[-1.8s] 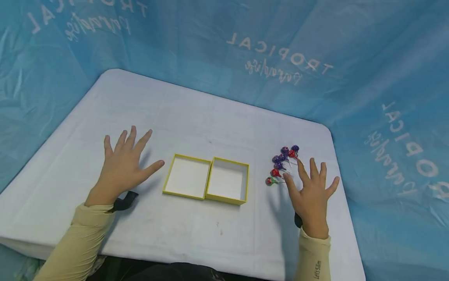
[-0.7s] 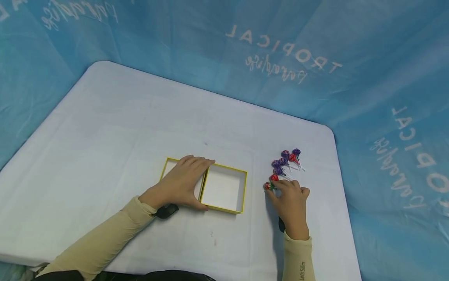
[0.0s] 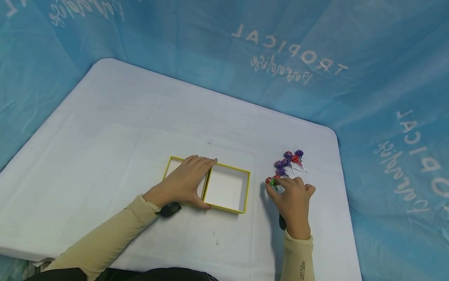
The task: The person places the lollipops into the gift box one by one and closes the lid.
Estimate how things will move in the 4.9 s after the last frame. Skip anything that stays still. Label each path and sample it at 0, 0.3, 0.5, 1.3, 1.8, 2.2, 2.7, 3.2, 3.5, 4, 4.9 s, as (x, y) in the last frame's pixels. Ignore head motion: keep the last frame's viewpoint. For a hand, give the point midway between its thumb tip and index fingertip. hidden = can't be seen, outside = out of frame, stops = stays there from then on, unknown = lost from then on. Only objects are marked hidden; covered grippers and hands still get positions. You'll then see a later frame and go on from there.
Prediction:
green-wrapped lollipop: (271, 182) (268, 179) (266, 177) (257, 179) (244, 181) (232, 186) (224, 190) (219, 193) (217, 193) (215, 195) (214, 196)
right hand: (271, 183) (269, 180) (267, 179) (257, 181) (244, 184) (232, 188) (224, 195) (219, 197) (217, 198) stops

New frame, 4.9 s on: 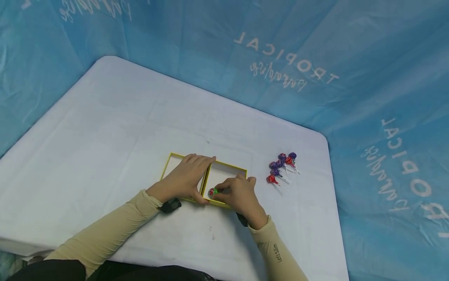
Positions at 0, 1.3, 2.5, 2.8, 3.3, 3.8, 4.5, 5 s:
right hand: (213, 195) (232, 187) (246, 183) (249, 182) (254, 182) (263, 179) (275, 178) (276, 177)

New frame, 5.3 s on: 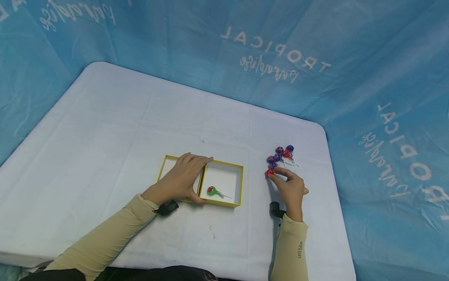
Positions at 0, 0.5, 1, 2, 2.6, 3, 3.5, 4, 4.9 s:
red-wrapped lollipop: (269, 173) (270, 174) (269, 174) (269, 174) (266, 172) (264, 172) (260, 172) (255, 172) (251, 172)
right hand: (273, 172) (272, 173) (271, 175) (271, 175) (268, 172) (264, 173) (261, 173) (255, 173) (251, 172)

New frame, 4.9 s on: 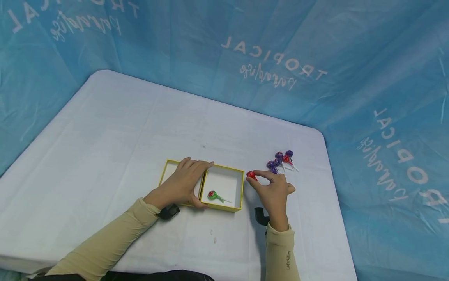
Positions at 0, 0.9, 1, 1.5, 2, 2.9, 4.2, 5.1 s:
red-wrapped lollipop: (251, 176) (238, 180) (237, 180) (227, 184) (220, 187) (218, 188) (216, 191) (215, 192)
right hand: (251, 176) (237, 179) (236, 180) (225, 185) (219, 189) (217, 190) stops

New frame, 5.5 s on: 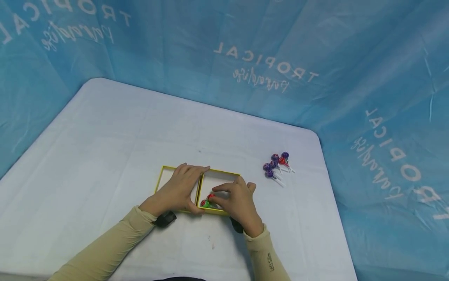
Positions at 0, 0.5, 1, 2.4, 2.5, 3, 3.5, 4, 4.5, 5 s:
right hand: (211, 196) (213, 192) (218, 186) (246, 175) (247, 174) (261, 170) (269, 171) stops

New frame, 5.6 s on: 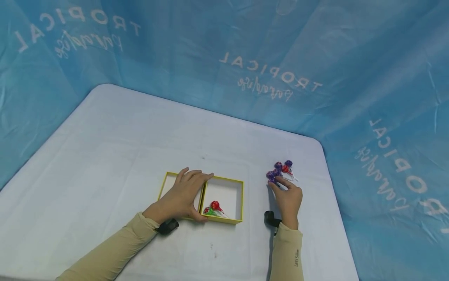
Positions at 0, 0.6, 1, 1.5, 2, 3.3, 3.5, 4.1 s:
purple-wrapped lollipop: (272, 180) (271, 180) (270, 179) (265, 178) (246, 181) (222, 192) (222, 192) (217, 196)
right hand: (274, 181) (274, 181) (273, 181) (266, 178) (247, 180) (222, 194) (221, 195) (215, 198)

